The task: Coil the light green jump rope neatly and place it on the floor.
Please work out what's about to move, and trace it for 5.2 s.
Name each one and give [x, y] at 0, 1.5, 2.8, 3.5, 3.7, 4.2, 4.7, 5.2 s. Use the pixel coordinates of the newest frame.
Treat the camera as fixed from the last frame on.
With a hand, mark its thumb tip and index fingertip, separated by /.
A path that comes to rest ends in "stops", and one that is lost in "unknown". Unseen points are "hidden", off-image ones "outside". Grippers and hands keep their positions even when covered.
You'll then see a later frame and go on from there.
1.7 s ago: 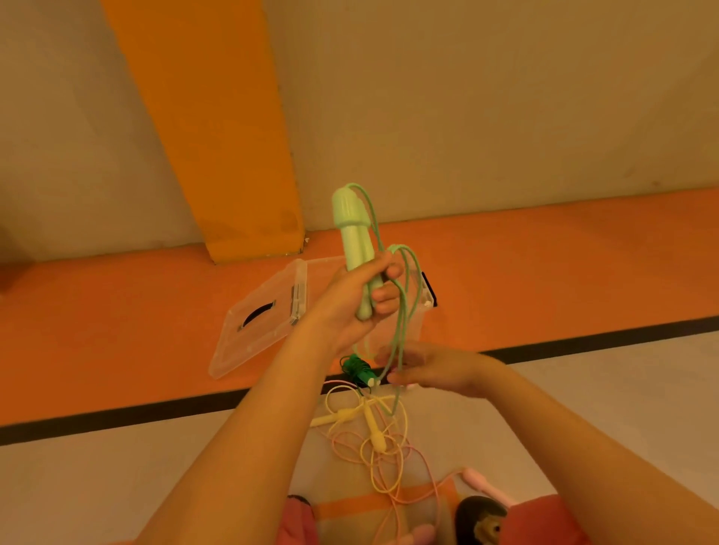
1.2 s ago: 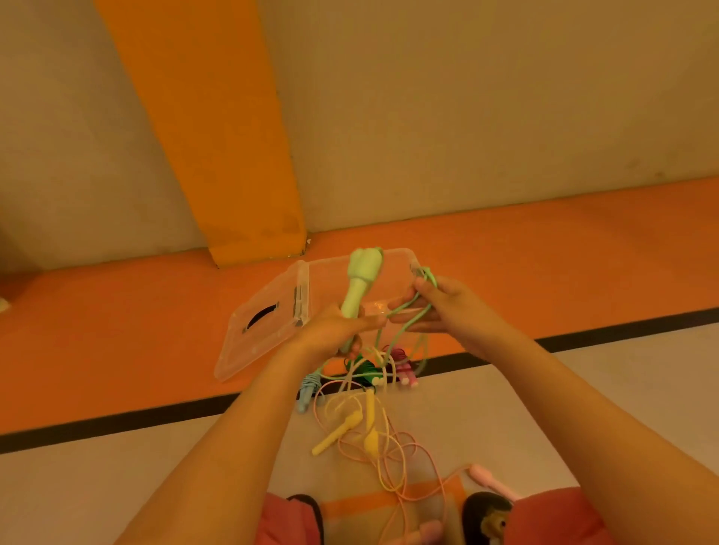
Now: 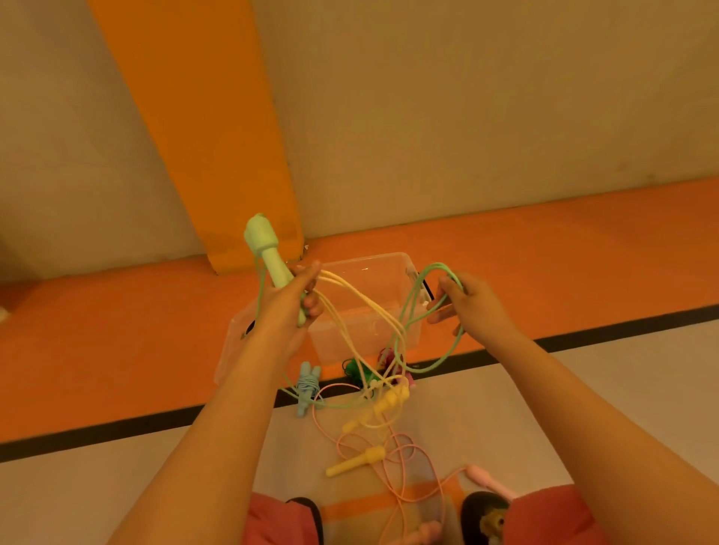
light green jump rope: [277, 267] [338, 263] [429, 323] [373, 277] [354, 273] [293, 268] [360, 279] [393, 280]
yellow jump rope: [376, 402] [397, 424] [420, 438] [398, 434] [393, 434] [382, 434] stops
left hand: [318, 265]/[303, 273] [378, 268]/[366, 274] [462, 360]/[447, 339] [405, 294]/[392, 302] [388, 286]/[374, 292] [326, 266]/[318, 276] [384, 290]/[382, 300] [418, 287]/[422, 296]
right hand: [442, 277]/[438, 296] [440, 282]/[438, 305] [492, 222]/[478, 248] [475, 253]/[468, 274] [483, 264]/[477, 283] [485, 275]/[483, 296] [440, 297]/[460, 294] [428, 238]/[409, 231]

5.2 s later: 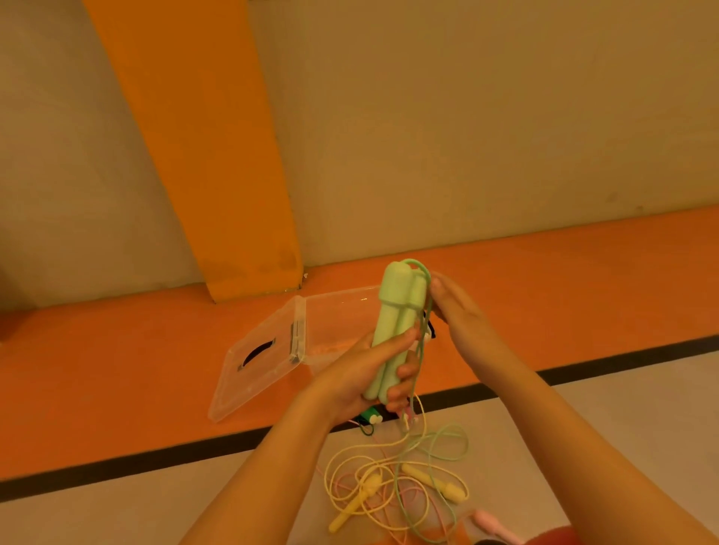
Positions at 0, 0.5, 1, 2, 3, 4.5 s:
light green jump rope: [395, 321] [345, 285] [337, 289] [384, 348] [438, 400] [389, 349]
left hand: [421, 330]/[424, 338] [372, 293]/[366, 304] [368, 306]/[356, 307] [386, 377]/[386, 374] [431, 418]/[447, 400] [372, 360]/[382, 319]
right hand: [429, 279]/[410, 272] [397, 309]/[390, 337] [364, 339]/[372, 365] [394, 346]/[397, 339] [442, 366]/[442, 353] [401, 355]/[404, 350]

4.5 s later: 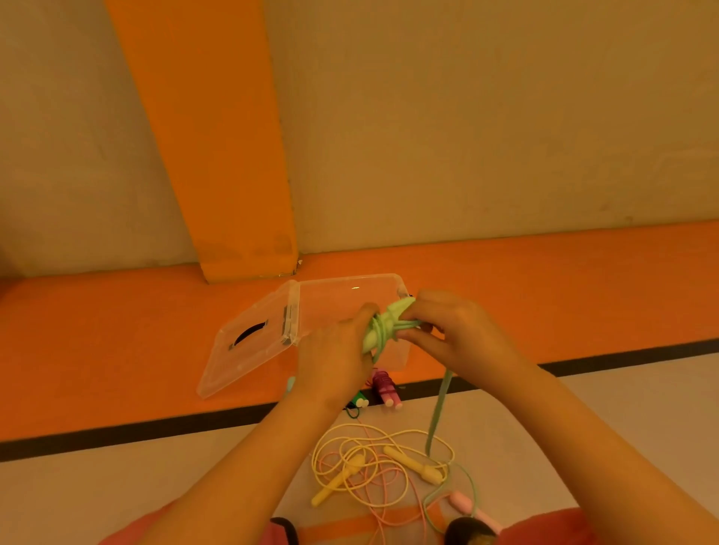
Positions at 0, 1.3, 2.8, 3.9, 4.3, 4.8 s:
light green jump rope: [383, 327] [412, 369] [401, 378] [382, 385] [380, 393] [391, 355]
left hand: [366, 338]/[378, 300] [422, 383]/[409, 349] [421, 412]/[409, 366] [398, 344]/[389, 363] [395, 358]/[396, 415] [404, 378]/[399, 375]
right hand: [395, 332]/[398, 328] [415, 375]/[415, 354] [394, 382]/[403, 369] [388, 374]/[396, 366] [384, 383]/[390, 371] [396, 365]/[394, 340]

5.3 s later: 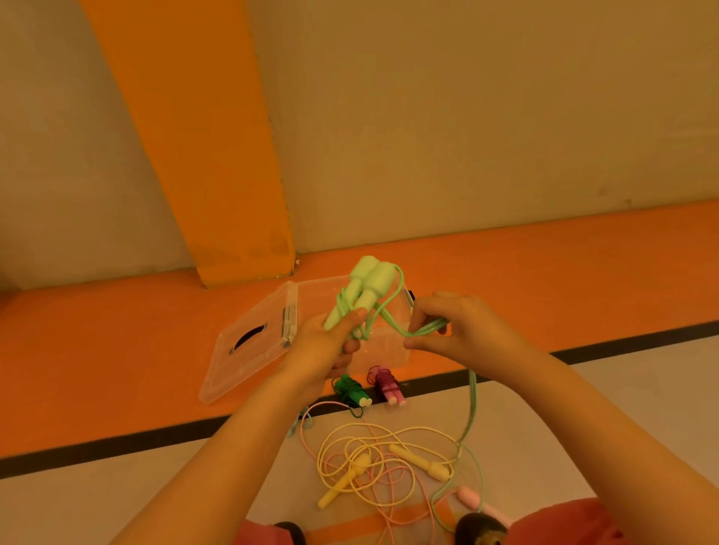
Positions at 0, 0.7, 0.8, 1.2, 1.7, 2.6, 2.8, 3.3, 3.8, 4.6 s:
light green jump rope: [354, 303] [332, 284] [328, 291] [389, 334] [422, 365] [374, 290] [366, 283] [350, 294] [402, 373] [375, 317]
left hand: [363, 310]/[360, 324] [341, 290]/[327, 276] [340, 298]/[323, 281] [397, 356]/[391, 319] [443, 385]/[433, 343] [383, 300]/[385, 309] [372, 288]/[373, 295] [363, 300]/[339, 306] [421, 395]/[409, 371] [364, 322]/[374, 294]
right hand: [403, 345]/[415, 335] [414, 346]/[423, 342] [409, 352]/[409, 345] [415, 321]/[408, 316] [420, 329]/[415, 320] [386, 351]/[382, 341] [389, 319]/[378, 336] [393, 324]/[398, 330] [402, 367]/[402, 353] [445, 320]/[444, 336]

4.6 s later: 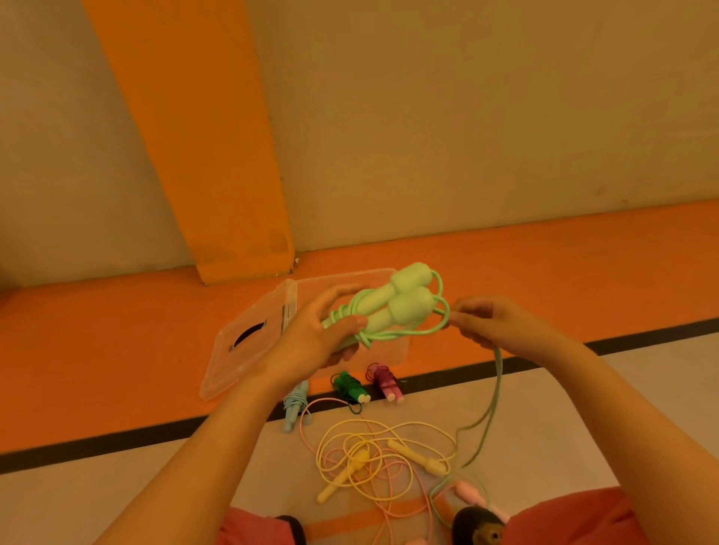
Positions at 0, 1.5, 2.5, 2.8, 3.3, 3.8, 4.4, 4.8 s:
light green jump rope: [374, 312] [410, 378] [363, 306] [340, 313] [418, 377] [402, 335] [351, 308] [392, 347]
left hand: [364, 317]/[374, 290] [437, 401]/[420, 331] [374, 312]/[363, 313] [346, 312]/[339, 308] [446, 398]/[422, 353] [407, 349]/[412, 335] [347, 294]/[352, 307] [392, 338]/[396, 334]
right hand: [442, 316]/[441, 331] [403, 349]/[402, 343] [443, 332]/[450, 335] [416, 332]/[415, 328] [403, 349]/[408, 347] [448, 316]/[450, 319] [420, 329]/[417, 326] [399, 348]/[399, 343]

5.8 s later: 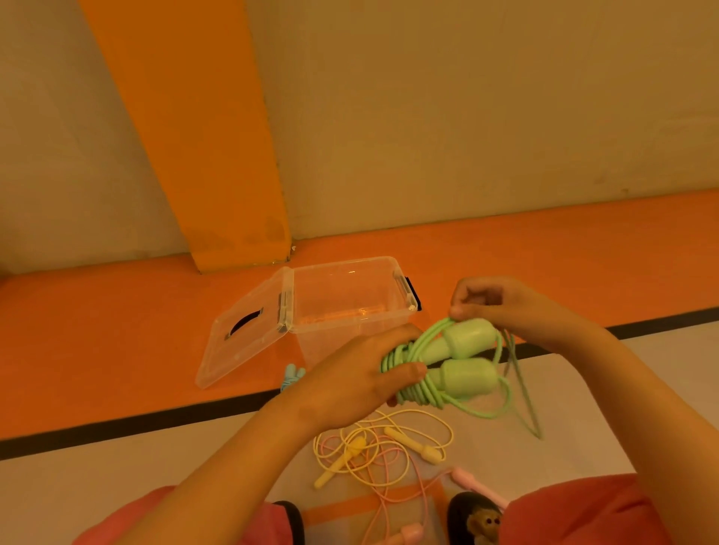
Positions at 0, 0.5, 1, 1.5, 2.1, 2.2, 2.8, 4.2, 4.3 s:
light green jump rope: [425, 366] [364, 291] [388, 332] [416, 382] [401, 332] [386, 316] [382, 325] [362, 322] [359, 326]
left hand: [428, 362]/[439, 349] [349, 277]/[368, 286] [394, 345]/[392, 311] [449, 403]/[437, 341] [429, 351]/[415, 283] [409, 326]/[404, 286] [401, 313]/[386, 303] [376, 299]/[376, 320] [372, 306]/[373, 326]
right hand: [443, 316]/[453, 319] [435, 303]/[443, 315] [423, 330]/[425, 323] [405, 366]/[410, 356] [437, 306]/[431, 319] [436, 303]/[440, 323] [409, 320]/[422, 327] [445, 281]/[456, 299] [458, 276]/[471, 293]

